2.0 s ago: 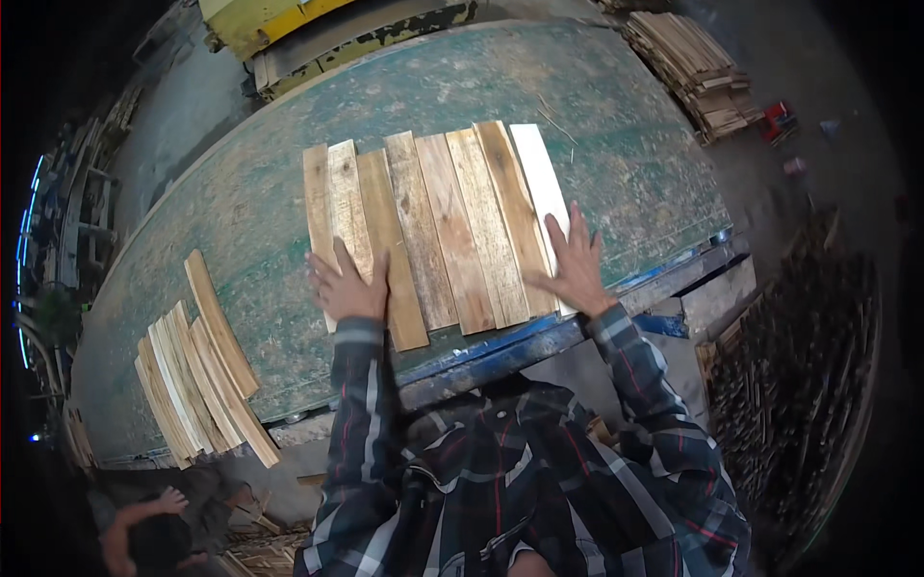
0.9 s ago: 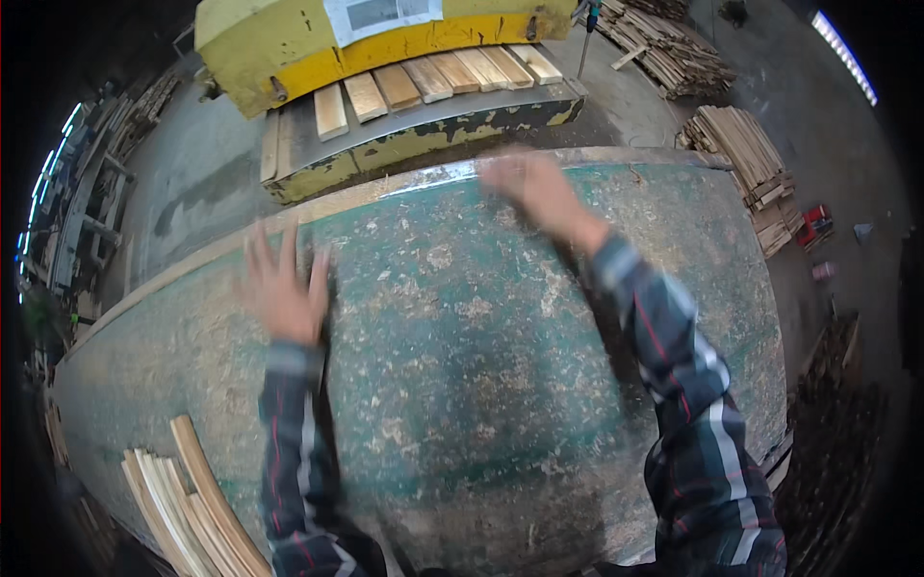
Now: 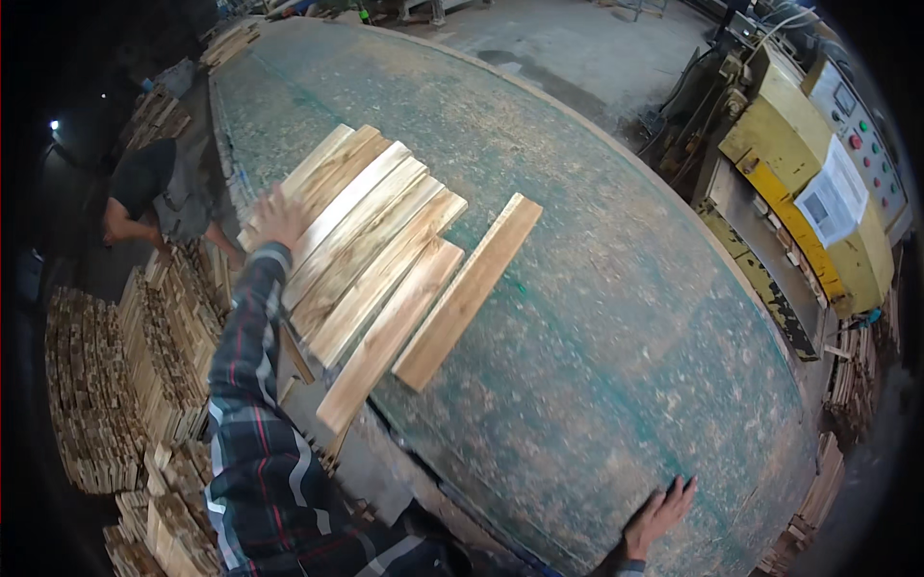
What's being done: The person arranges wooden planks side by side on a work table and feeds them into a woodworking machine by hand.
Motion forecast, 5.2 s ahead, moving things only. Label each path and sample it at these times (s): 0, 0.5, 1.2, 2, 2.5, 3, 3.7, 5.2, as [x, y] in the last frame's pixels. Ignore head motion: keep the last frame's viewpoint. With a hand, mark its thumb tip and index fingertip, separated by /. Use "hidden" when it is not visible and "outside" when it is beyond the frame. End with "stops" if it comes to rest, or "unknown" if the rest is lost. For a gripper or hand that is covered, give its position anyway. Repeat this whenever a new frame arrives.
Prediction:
light wooden plank: [300, 176] [364, 184] [408, 190] [408, 190] [408, 190] [408, 190] [444, 174] hidden
tan knotted plank: [321, 180] [392, 187] [433, 204] [433, 204] [433, 204] [433, 204] [458, 208] [558, 330]
orange brown plank: [339, 188] [408, 200] [435, 230] [447, 229] [484, 224] [552, 163] hidden hidden
white wooden plank: [346, 205] [416, 230] [468, 241] [489, 241] [512, 249] [573, 188] hidden hidden
pale grained plank: [355, 228] [428, 258] [498, 265] [527, 266] [532, 282] [579, 232] hidden hidden
greenish grey plank: [367, 252] [446, 290] [518, 296] [550, 298] [550, 315] [599, 264] hidden hidden
tan grained plank: [385, 274] [469, 316] [530, 331] [554, 338] [568, 346] [639, 269] hidden hidden
pinkish plank: [390, 333] [477, 364] [529, 395] [588, 365] [595, 375] [654, 314] hidden hidden
thick brown plank: [468, 291] [554, 328] [616, 356] [631, 369] [646, 374] [700, 309] hidden hidden
left hand: [298, 205]/[273, 185] [381, 205]/[336, 192] [445, 374]/[446, 310] [485, 385]/[488, 298] [461, 327]/[447, 259] [533, 326]/[553, 241] [412, 215]/[386, 173] [301, 163]/[285, 164]
right hand: [661, 489]/[681, 477] [657, 490]/[684, 479] [425, 482]/[515, 432] [469, 442]/[568, 417] [476, 442]/[579, 426] [588, 366]/[670, 325] [592, 401]/[596, 420] [518, 340]/[570, 327]

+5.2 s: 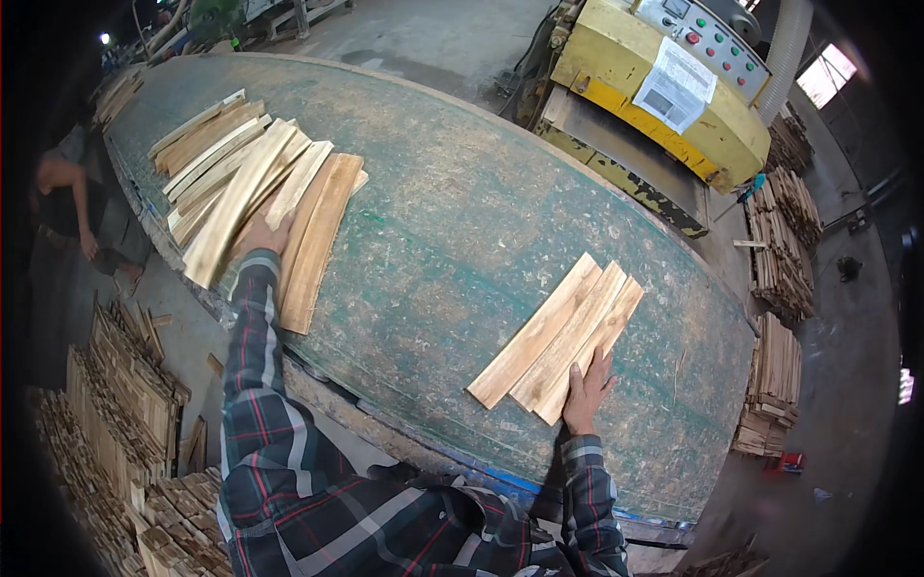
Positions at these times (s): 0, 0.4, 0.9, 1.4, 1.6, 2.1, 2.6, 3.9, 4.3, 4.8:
tan knotted plank: [592, 351] [589, 345] [604, 351] [616, 355] [618, 355] [644, 382] [633, 369] [639, 347] [694, 192] hidden
light tan plank: [569, 335] [569, 330] [582, 340] [596, 343] [597, 341] [622, 370] [616, 360] [628, 337] [681, 184] hidden
pinkish tan plank: [534, 330] [535, 325] [561, 346] [561, 346] [561, 346] [561, 346] [561, 346] [608, 327] [664, 173] hidden
brown wooden plank: [322, 242] [481, 268] [529, 288] [552, 284] [544, 271] [587, 340] [587, 340] [602, 301] [655, 160] hidden
reddish tan plank: [299, 234] [445, 269] [499, 278] [526, 267] [516, 252] [560, 327] [560, 327] [575, 295] [642, 152] hidden
pale yellow plank: hidden hidden [448, 298] [445, 298] [423, 268] [500, 250] [504, 269] [533, 272] [614, 135] hidden
cream plank with small knot: [294, 190] [469, 238] [497, 212] [519, 236] [519, 236] [519, 236] [498, 209] [580, 242] [637, 136] hidden
left hand: [295, 215]/[264, 215] [458, 250]/[421, 230] [488, 229]/[451, 216] [532, 320]/[522, 274] [510, 310]/[506, 261] [496, 288]/[494, 259] [446, 234]/[428, 209] [519, 397]/[524, 331] [607, 189]/[602, 154] [379, 309]/[363, 276]
right hand: [577, 365]/[601, 347] [572, 362]/[598, 344] [591, 375]/[616, 361] [565, 368]/[590, 350] [569, 370]/[592, 352] [603, 393]/[619, 379] [607, 395]/[631, 388] [566, 410]/[614, 379] [659, 216]/[682, 207] [598, 383]/[602, 399]

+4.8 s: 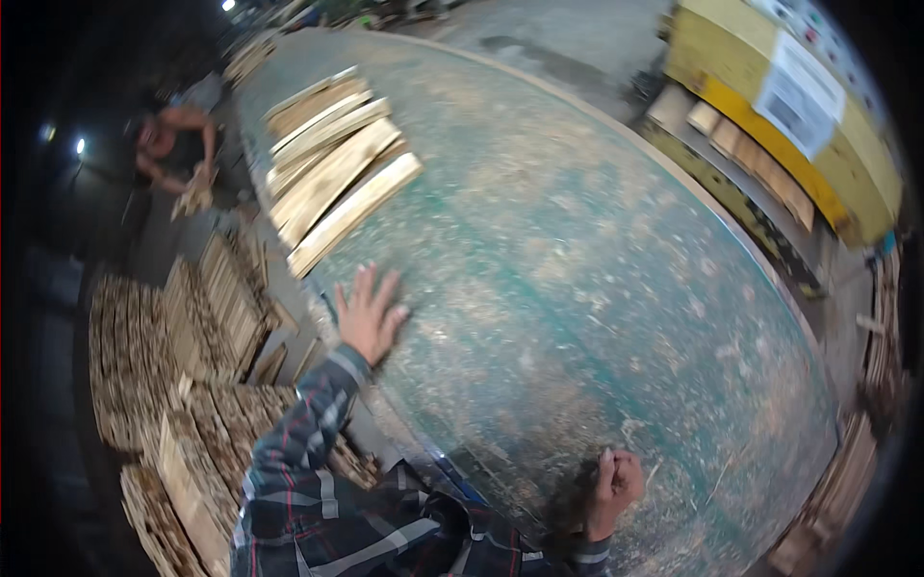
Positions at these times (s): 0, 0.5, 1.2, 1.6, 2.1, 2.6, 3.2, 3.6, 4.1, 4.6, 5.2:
pale yellow plank: [355, 212] [355, 212] [584, 356] [632, 424] [636, 462] [622, 438] [599, 426] [620, 435] [626, 443] [656, 419] [657, 438]
white speckled plank: hidden hidden [581, 327] [570, 389] [576, 395] [594, 435] [601, 440] [595, 432] [587, 427] [616, 428] [629, 432]
tan wooden plank: hidden hidden [564, 313] [577, 359] [563, 321] [573, 398] [573, 398] [573, 398] [573, 398] [601, 412] [624, 407]
reddish plank with white edge: hidden hidden hidden [543, 338] [530, 311] [530, 311] [530, 311] [530, 311] [530, 311] [592, 363] [618, 368]
light tan plank: hidden hidden [526, 297] [529, 310] [508, 280] [508, 280] [508, 280] [508, 280] [508, 280] [575, 329] [600, 334]
white wooden plank: hidden hidden hidden hidden hidden hidden [301, 170] [365, 206] [511, 269] [546, 293] [579, 302]
pale grained plank: hidden hidden hidden hidden hidden [293, 146] [321, 142] [395, 174] [491, 190] [526, 281] [585, 283]
left hand: [399, 307]/[389, 272] [322, 190]/[317, 175] [540, 363]/[518, 299] [562, 390]/[564, 337] [555, 365]/[552, 318] [360, 211]/[340, 173] [307, 183]/[280, 162] [357, 223]/[349, 199] [474, 232]/[452, 212] [494, 295]/[497, 274] [519, 439]/[540, 363]
right hand: [603, 453]/[602, 472] [523, 403]/[529, 405] [531, 377]/[563, 354] [608, 426]/[642, 411] [613, 464]/[650, 449] [589, 436]/[631, 436] [601, 452]/[637, 450] [589, 441]/[628, 442] [583, 438]/[621, 438] [617, 435]/[654, 425] [531, 513]/[586, 474]

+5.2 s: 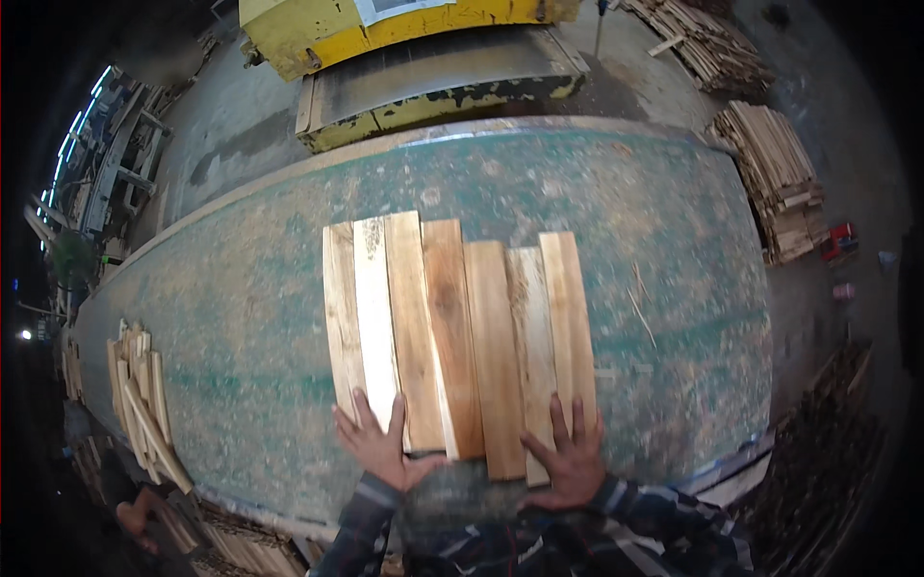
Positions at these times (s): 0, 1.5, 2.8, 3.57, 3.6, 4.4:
brown plank with white edge: hidden [157, 432] [312, 425] [609, 399] [610, 401] [556, 403]
reddish brown plank: hidden hidden [371, 354] [482, 391] [483, 395] [493, 405]
white wooden plank: hidden hidden hidden [434, 310] [432, 311] [426, 361]
orange plank with white edge: hidden hidden [258, 364] [308, 348] stops
brown grained plank: hidden hidden hidden [456, 356] [457, 358] [320, 316]
tan knotted plank: hidden hidden hidden [421, 391] [421, 396] [289, 345]
left hand: [450, 457]/[397, 397] [145, 434]/[136, 431] [311, 380]/[277, 380] [441, 418]/[396, 386] [451, 428]/[404, 397] [321, 387]/[281, 359]
right hand: [520, 497]/[527, 432] [363, 457]/[377, 443] [355, 472]/[357, 431] [573, 415]/[599, 386] [573, 414]/[599, 385] [545, 422]/[561, 396]

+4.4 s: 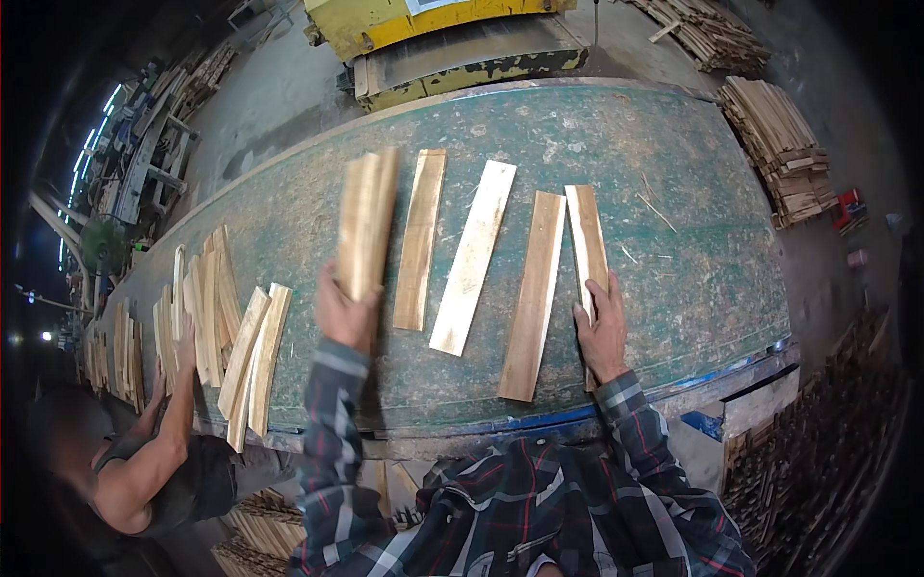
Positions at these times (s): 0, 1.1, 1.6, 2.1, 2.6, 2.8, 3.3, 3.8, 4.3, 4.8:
brown plank with white edge: [589, 267] [616, 269] [607, 206] [504, 25] hidden hidden hidden hidden hidden hidden
reddish brown plank: [533, 296] [577, 292] [580, 229] [484, 28] hidden hidden hidden hidden hidden hidden
white wooden plank: [472, 258] [472, 258] [547, 235] [464, 31] hidden hidden hidden hidden hidden hidden
olive brown plank: [419, 239] [419, 239] [516, 224] [444, 34] hidden hidden hidden hidden hidden hidden
orange plank with white edge: [369, 243] [369, 243] [487, 237] [424, 45] hidden hidden hidden hidden hidden hidden
brown grained plank: [375, 231] [433, 260] [448, 233] [404, 50] hidden hidden hidden hidden hidden hidden
tan knotted plank: [354, 238] [400, 240] [424, 226] [385, 56] hidden hidden hidden hidden hidden hidden
pale wooden plank: hidden hidden [326, 228] [326, 228] [326, 228] [326, 228] [396, 225] [566, 218] [618, 226] [603, 204]
tan plank with white edge: hidden hidden hidden hidden [373, 250] [373, 250] [449, 225] [525, 238] [580, 237] [570, 208]
light wooden plank: hidden hidden hidden hidden hidden [385, 348] [445, 319] [502, 266] [549, 247] [539, 207]
orange tan plank: hidden hidden hidden hidden hidden [314, 252] [314, 252] [314, 252] [529, 226] [507, 209]
orange brown plank: hidden hidden hidden hidden hidden [276, 259] [276, 259] [394, 242] [444, 230] [444, 230]
dull brown plank: hidden hidden hidden hidden hidden [277, 291] [327, 274] [374, 268] [424, 260] [413, 262]
pale grained plank: hidden hidden hidden hidden hidden [261, 288] [300, 265] [344, 260] [392, 254] [383, 256]
left hand: [376, 286]/[340, 262] [418, 282]/[379, 258] [512, 365]/[467, 303] [395, 99]/[363, 89] [481, 370]/[455, 343] [380, 363]/[344, 346] [331, 288]/[290, 290] [388, 286]/[343, 276] [579, 354]/[579, 294] [458, 345]/[418, 308]
right hand: [581, 309]/[592, 282] [564, 399]/[603, 324] [573, 356]/[600, 283] [502, 87]/[517, 72] [578, 328]/[596, 339] [558, 333]/[568, 338] [421, 299]/[442, 250] [587, 301]/[621, 258] [581, 348]/[602, 274] [589, 311]/[621, 253]

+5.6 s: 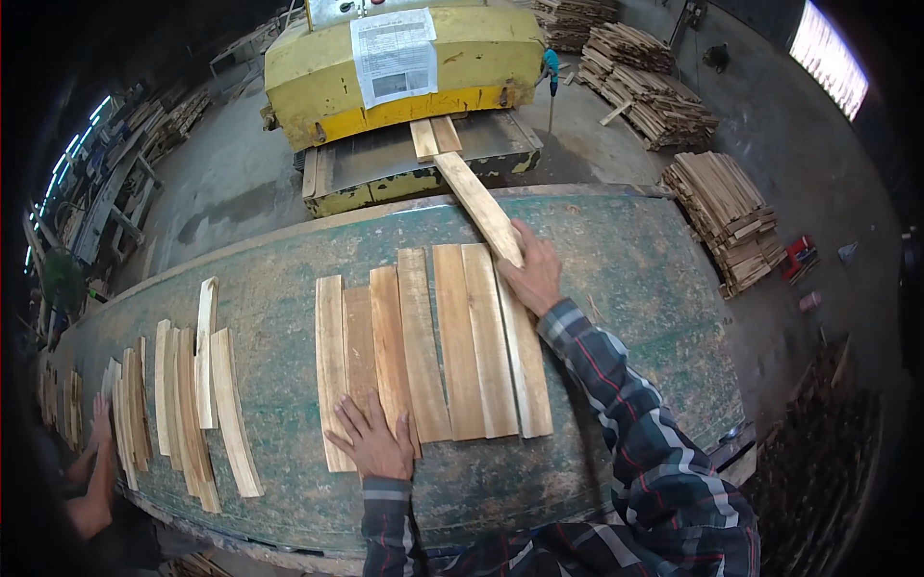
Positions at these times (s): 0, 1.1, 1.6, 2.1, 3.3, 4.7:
pale wooden plank: [482, 211] [561, 280] [562, 366] [577, 360] [549, 301] [460, 143]
tan plank with white edge: [523, 346] [523, 346] [526, 348] [520, 350] [522, 320] [435, 142]
orange brown plank: [391, 358] [391, 358] [391, 358] [391, 358] [394, 337] hidden
dull brown plank: [361, 368] [361, 368] [361, 368] [361, 368] [362, 344] hidden
pale grained plank: [332, 372] [332, 372] [340, 366] [306, 355] [329, 354] [329, 354]
cream wooden plank: [232, 413] [232, 413] [308, 396] [278, 389] [294, 402] [316, 410]
left hand: [400, 416]/[367, 395] [398, 413]/[368, 388] [338, 433]/[323, 407] [311, 411]/[286, 391] [443, 436]/[422, 388] [288, 421]/[254, 408]
right hand: [506, 265]/[519, 222] [576, 332]/[597, 295] [520, 421]/[545, 370] [505, 423]/[529, 371] [503, 426]/[528, 367] [384, 415]/[387, 385]

